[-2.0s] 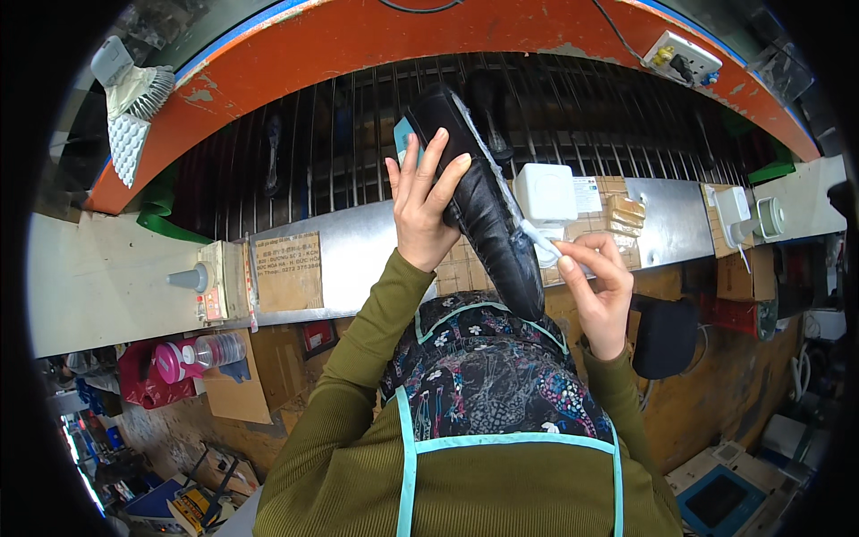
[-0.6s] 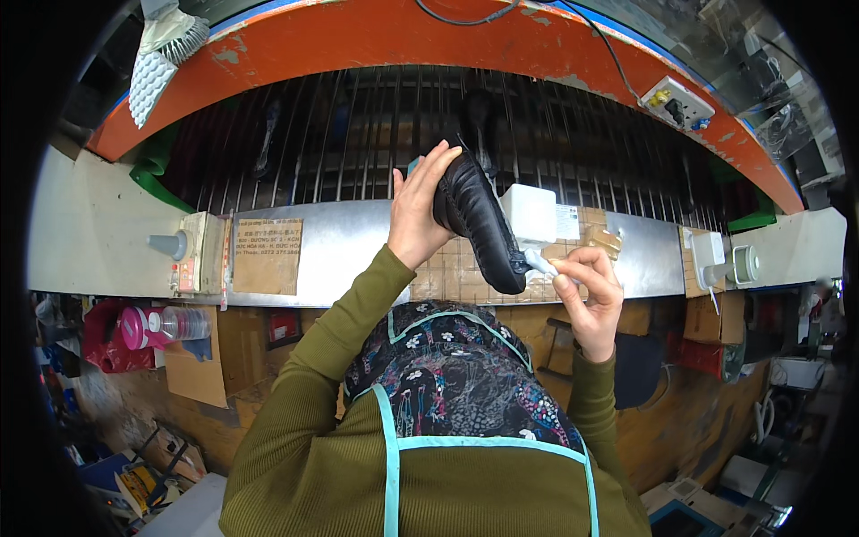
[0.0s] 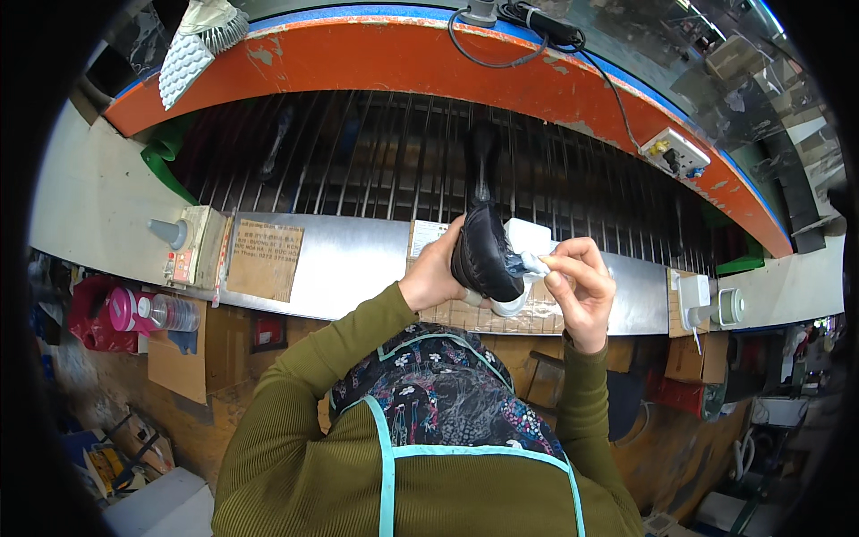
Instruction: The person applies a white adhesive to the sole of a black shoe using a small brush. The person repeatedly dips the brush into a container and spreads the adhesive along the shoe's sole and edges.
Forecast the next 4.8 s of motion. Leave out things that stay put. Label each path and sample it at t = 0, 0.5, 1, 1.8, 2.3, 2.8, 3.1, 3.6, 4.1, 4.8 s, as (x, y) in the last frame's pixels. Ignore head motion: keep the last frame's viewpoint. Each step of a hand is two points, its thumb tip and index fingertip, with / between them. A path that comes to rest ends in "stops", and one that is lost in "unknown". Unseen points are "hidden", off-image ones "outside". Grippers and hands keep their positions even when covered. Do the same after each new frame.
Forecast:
black shoe on teal last: (486, 255) (513, 281) (510, 296) (337, 252) (393, 258) (496, 251) (501, 254) (488, 248) (485, 247) (477, 249)
small white glue brush: (545, 268) (550, 245) (546, 267) (530, 312) (523, 323) (552, 268) (561, 228) (565, 198) (554, 225) (535, 260)
left hand: (484, 304)/(479, 216) (509, 354)/(528, 296) (501, 364)/(529, 325) (260, 266)/(356, 181) (347, 216)/(405, 224) (476, 259)/(486, 210) (488, 277)/(493, 216) (477, 276)/(481, 211) (472, 257)/(480, 205) (460, 246)/(471, 210)
right hand: (542, 273)/(541, 257) (549, 253)/(546, 237) (542, 273)/(537, 258) (529, 314)/(530, 313) (524, 316)/(521, 319) (556, 280)/(564, 262) (564, 244)/(572, 225) (565, 208)/(572, 190) (554, 232)/(558, 218) (538, 266)/(541, 250)

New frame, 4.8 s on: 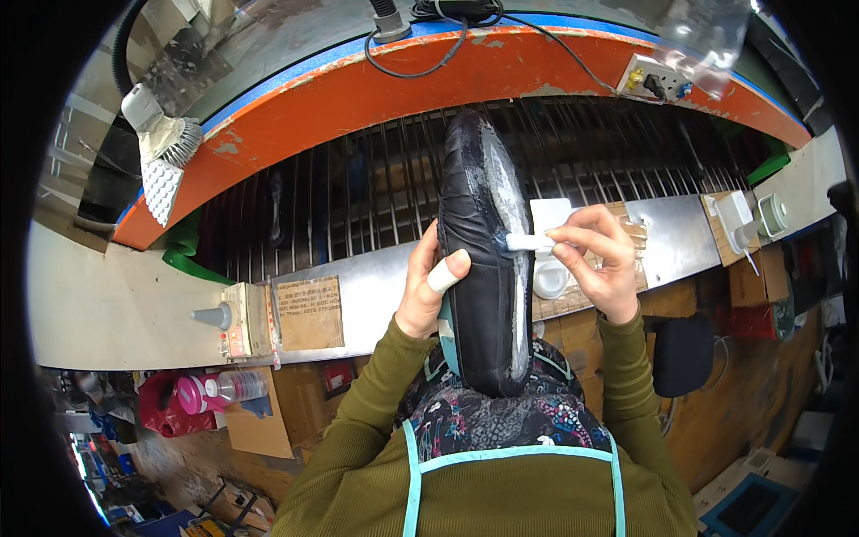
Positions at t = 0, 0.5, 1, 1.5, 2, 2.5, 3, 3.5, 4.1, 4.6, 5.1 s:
black shoe on teal last: (486, 252) (479, 251) (459, 253) (458, 253) (453, 248) (451, 246) (462, 255) (475, 281) (488, 335) (514, 348) (518, 344)
small white glue brush: (548, 243) (555, 226) (524, 274) (526, 259) (528, 292) (535, 313) (538, 316) (535, 308) (511, 315) (499, 316) (484, 294)
left hand: (464, 257)/(470, 214) (447, 249)/(462, 212) (430, 246)/(442, 219) (429, 249)/(438, 220) (426, 241)/(431, 213) (425, 227)/(431, 209) (427, 219)/(444, 217) (449, 230)/(484, 236) (482, 321)/(522, 313) (505, 346)/(543, 360) (528, 340)/(562, 361)
right hand: (553, 248)/(550, 231) (558, 243)/(558, 227) (537, 284)/(534, 268) (533, 267)/(531, 251) (533, 297)/(529, 284) (538, 315)/(535, 302) (543, 318)/(539, 306) (540, 311)/(533, 298) (519, 316)/(506, 304) (506, 316)/(493, 307) (494, 300)/(483, 288)

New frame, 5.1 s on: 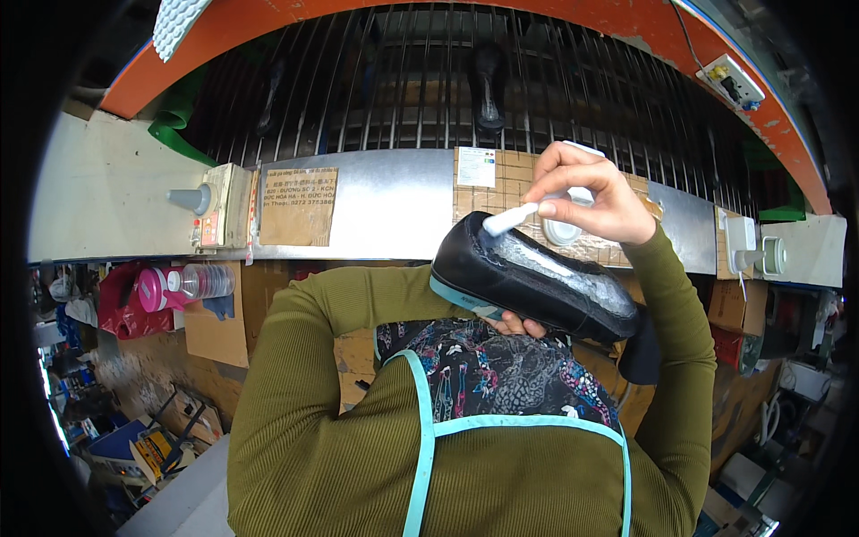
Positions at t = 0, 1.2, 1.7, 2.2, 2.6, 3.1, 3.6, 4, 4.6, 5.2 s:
black shoe on teal last: (534, 279) (493, 169) (497, 190) (497, 198) (496, 203) (490, 214) (496, 236) (484, 228) (473, 186) (504, 194)
small white glue brush: (529, 209) (569, 235) (552, 228) (556, 230) (552, 226) (540, 224) (529, 226) (625, 217) (581, 246) (593, 145)
left hand: (549, 276)/(573, 309) (465, 112)/(512, 137) (478, 134)/(510, 154) (492, 143)/(514, 166) (494, 147)/(513, 170) (493, 169)/(521, 187) (490, 222)/(522, 236) (473, 181)/(517, 213) (434, 143)/(473, 151) (468, 152)/(506, 166)
right hand: (538, 219)/(528, 202) (579, 244)/(577, 231) (561, 237)/(561, 226) (562, 239)/(563, 225) (559, 233)/(559, 221) (545, 230)/(542, 217) (533, 230)/(531, 219) (617, 232)/(613, 226) (582, 249)/(584, 248) (596, 162)/(604, 153)

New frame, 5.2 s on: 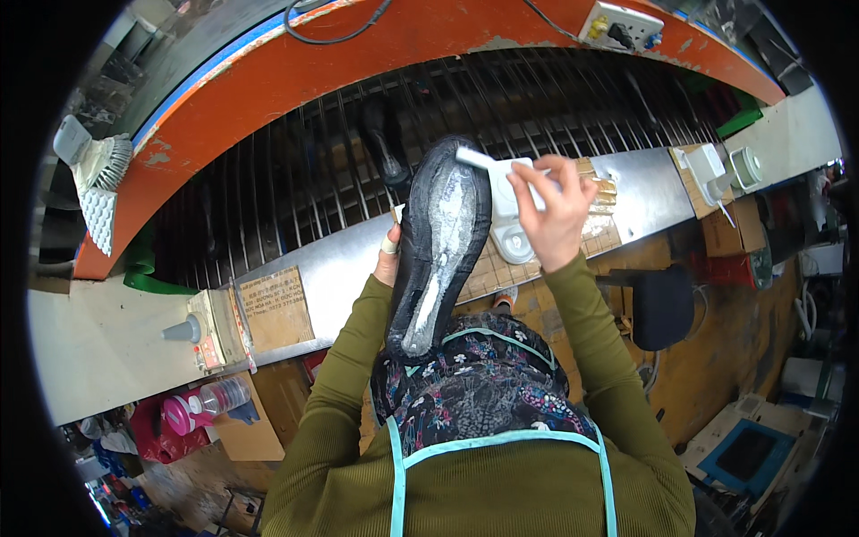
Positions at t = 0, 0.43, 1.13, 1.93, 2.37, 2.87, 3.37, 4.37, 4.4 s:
black shoe on teal last: (440, 246) (437, 243) (534, 168) (567, 113) (547, 113) stops
small white glue brush: (499, 169) (500, 164) (627, 212) (596, 119) (620, 122) (647, 126) (671, 130) (554, 266) (551, 264)
black shoe on teal last: hidden hidden (645, 105) (645, 105) (643, 112) (640, 121) (637, 131) (296, 281) (296, 285)
left hand: (390, 223)/(437, 214) (390, 217)/(437, 209) (462, 150)/(501, 141) (448, 210)/(428, 196) (434, 215)/(407, 212) (418, 231)/(390, 226) (509, 187)/(505, 175) (347, 327)/(247, 235) (353, 321)/(247, 238)
right hand: (508, 185)/(514, 173) (507, 180)/(511, 166) (570, 242)/(597, 216) (565, 114)/(583, 121) (570, 140)/(588, 129) (623, 134)/(645, 122) (650, 135)/(659, 139) (555, 269)/(558, 271) (554, 265)/(557, 267)

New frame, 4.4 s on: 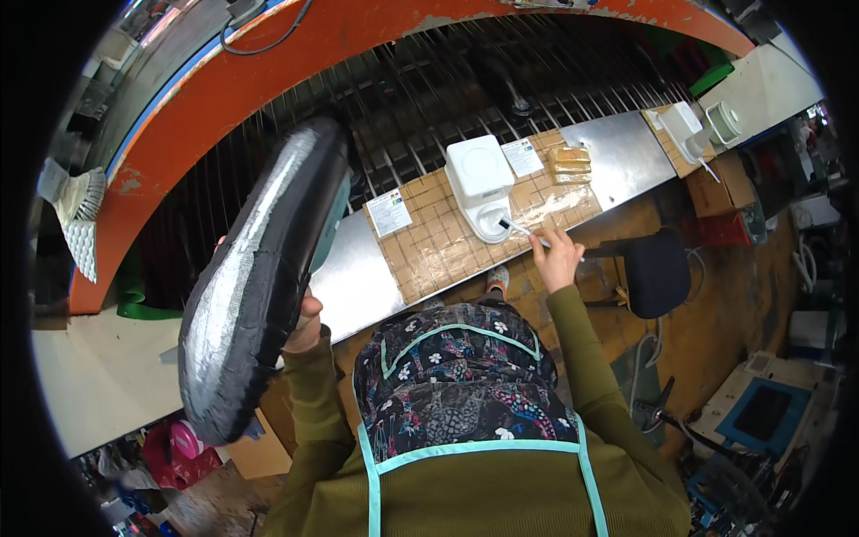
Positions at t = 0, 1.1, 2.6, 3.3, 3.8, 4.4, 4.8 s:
small white glue brush: (532, 235) (508, 185) (440, 147) (445, 189) (448, 164) (438, 234) (432, 216)
black shoe on teal last: (262, 279) (395, 228) (357, 262) (343, 243) (337, 235) (334, 229) (325, 231)
left hand: (321, 308)/(216, 242) (398, 224)/(360, 213) (378, 247)/(362, 252) (363, 229)/(346, 228) (357, 221)/(336, 221) stops
right hand: (534, 236)/(538, 237) (524, 207)/(531, 191) (454, 152)/(445, 134) (457, 196)/(451, 175) (466, 185)/(459, 165) (453, 244)/(449, 227) (448, 221)/(441, 203)

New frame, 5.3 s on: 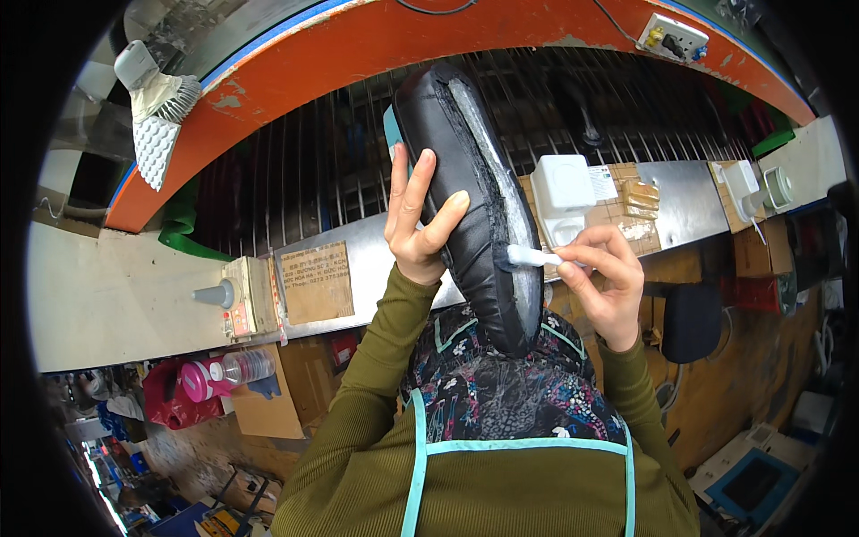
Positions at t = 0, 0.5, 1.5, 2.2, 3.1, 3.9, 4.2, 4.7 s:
small white glue brush: (553, 259) (569, 284) (576, 263) (575, 260) (585, 229) (584, 192) (591, 199) (603, 250)
black shoe on teal last: (470, 211) (490, 210) (498, 221) (486, 214) (514, 225) (552, 237) (561, 247) (523, 262)
left hand: (475, 207)/(467, 196) (493, 203)/(483, 182) (492, 213)/(488, 176) (480, 209)/(473, 167) (503, 227)/(491, 171) (558, 314)/(574, 258) (556, 329)/(582, 283) (518, 291)/(536, 235)
right hand: (559, 265)/(559, 249) (578, 290)/(582, 275) (588, 275)/(588, 261) (581, 266)/(579, 250) (580, 234)/(579, 218) (579, 201)/(575, 182) (585, 199)/(581, 182) (610, 257)/(608, 245)

